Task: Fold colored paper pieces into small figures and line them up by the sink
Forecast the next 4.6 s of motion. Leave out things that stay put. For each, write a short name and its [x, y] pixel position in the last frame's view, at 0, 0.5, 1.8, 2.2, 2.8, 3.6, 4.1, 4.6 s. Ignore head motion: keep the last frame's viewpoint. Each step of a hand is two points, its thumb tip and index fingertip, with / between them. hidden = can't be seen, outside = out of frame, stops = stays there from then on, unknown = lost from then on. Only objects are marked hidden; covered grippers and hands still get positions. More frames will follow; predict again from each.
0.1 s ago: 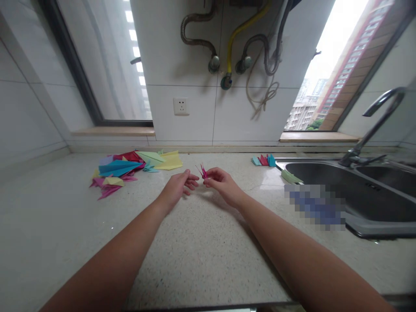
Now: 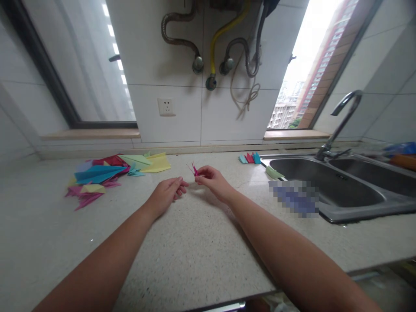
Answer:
pink paper crane: [196, 172] [246, 143] hidden [250, 157] stops
left hand: [183, 178]/[189, 185] [191, 188]/[193, 195] stops
right hand: [196, 178]/[197, 174] [244, 148]/[246, 149] unknown

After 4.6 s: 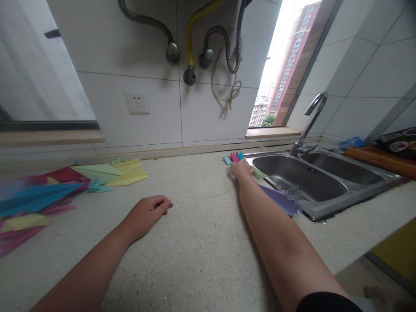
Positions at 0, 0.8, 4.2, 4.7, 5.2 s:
light green paper boat: [258, 173] [258, 173] hidden [187, 203] [186, 204]
left hand: [171, 202]/[172, 209] [171, 202]/[172, 209] [170, 203]/[171, 209] [189, 212]/[187, 197] [187, 207]/[187, 208]
right hand: [234, 162]/[241, 161] [233, 158]/[242, 151] unknown

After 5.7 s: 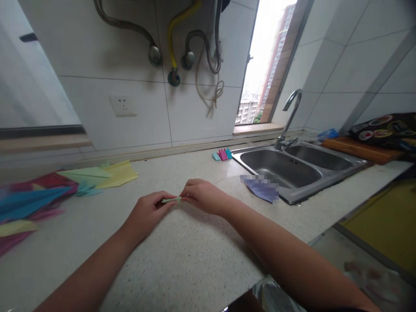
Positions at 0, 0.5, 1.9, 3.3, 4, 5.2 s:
light green paper boat: [174, 200] [175, 196] [174, 204] [177, 207] [178, 208] [236, 166]
left hand: [175, 202]/[176, 200] [173, 199]/[174, 192] [172, 207]/[174, 201] [174, 211]/[176, 208] [176, 215]/[174, 206] [172, 207]/[172, 207]
right hand: [182, 199]/[180, 200] [189, 197]/[185, 196] [189, 207]/[187, 203] [193, 207]/[190, 206] [197, 208]/[193, 208] unknown

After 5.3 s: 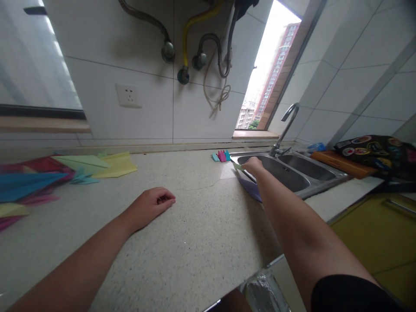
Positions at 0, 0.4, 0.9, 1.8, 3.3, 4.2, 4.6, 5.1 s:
light blue paper crane: [84, 178] [84, 178] [84, 178] [84, 178] [84, 178] [100, 169] [140, 172] [158, 167]
left hand: [174, 201]/[174, 202] [172, 200]/[175, 202] [172, 199]/[175, 201] [172, 199]/[174, 202] [142, 187]/[145, 187] [97, 175]/[101, 170] [129, 169]/[136, 167] [147, 175]/[151, 170]
right hand: [241, 168]/[245, 166] [239, 171]/[244, 170] [238, 168]/[244, 168] [235, 162]/[244, 162] [152, 186]/[144, 185] [152, 186]/[148, 187] [154, 181]/[152, 179] [159, 175]/[159, 172]

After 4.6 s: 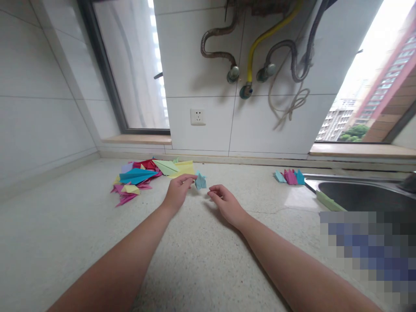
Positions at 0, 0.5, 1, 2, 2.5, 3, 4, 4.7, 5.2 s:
light blue paper crane: [200, 182] [215, 181] [209, 192] [209, 189] [211, 185] [210, 181] [206, 188] [211, 192] [212, 190]
left hand: [193, 179]/[197, 177] [206, 186]/[209, 183] [214, 200]/[210, 189] [209, 193]/[211, 193] [210, 194]/[213, 193] [205, 189]/[210, 189] [208, 195]/[209, 189] [210, 194]/[209, 194] [211, 197]/[209, 198]
right hand: [210, 193]/[209, 191] [215, 189]/[215, 185] [215, 193]/[211, 186] [212, 193]/[210, 191] [211, 194]/[215, 191] [215, 192]/[215, 190] [211, 198]/[214, 187] [214, 197]/[212, 192] [211, 195]/[213, 197]

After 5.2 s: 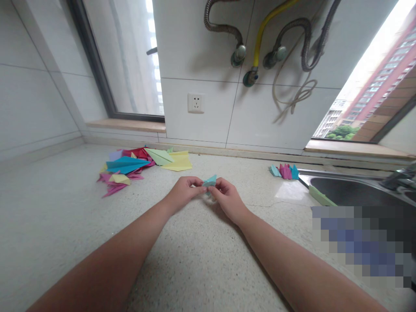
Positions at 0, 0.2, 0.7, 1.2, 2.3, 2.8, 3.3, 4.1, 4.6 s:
light blue paper crane: [210, 182] [211, 185] [211, 188] [207, 184] [209, 183] [210, 185] [211, 188] [202, 193] [201, 191]
left hand: [209, 190]/[205, 191] [209, 191]/[207, 192] [211, 192]/[207, 193] [205, 184]/[202, 182] [206, 185]/[207, 183] [206, 186]/[203, 179] [207, 190]/[208, 189] [200, 194]/[202, 193] [199, 193]/[201, 191]
right hand: [208, 188]/[210, 190] [211, 185]/[213, 192] [215, 182]/[217, 189] [215, 182]/[216, 183] [214, 183]/[215, 187] [211, 187]/[212, 182] [209, 190]/[210, 196] [207, 194]/[202, 200] [206, 191]/[201, 197]

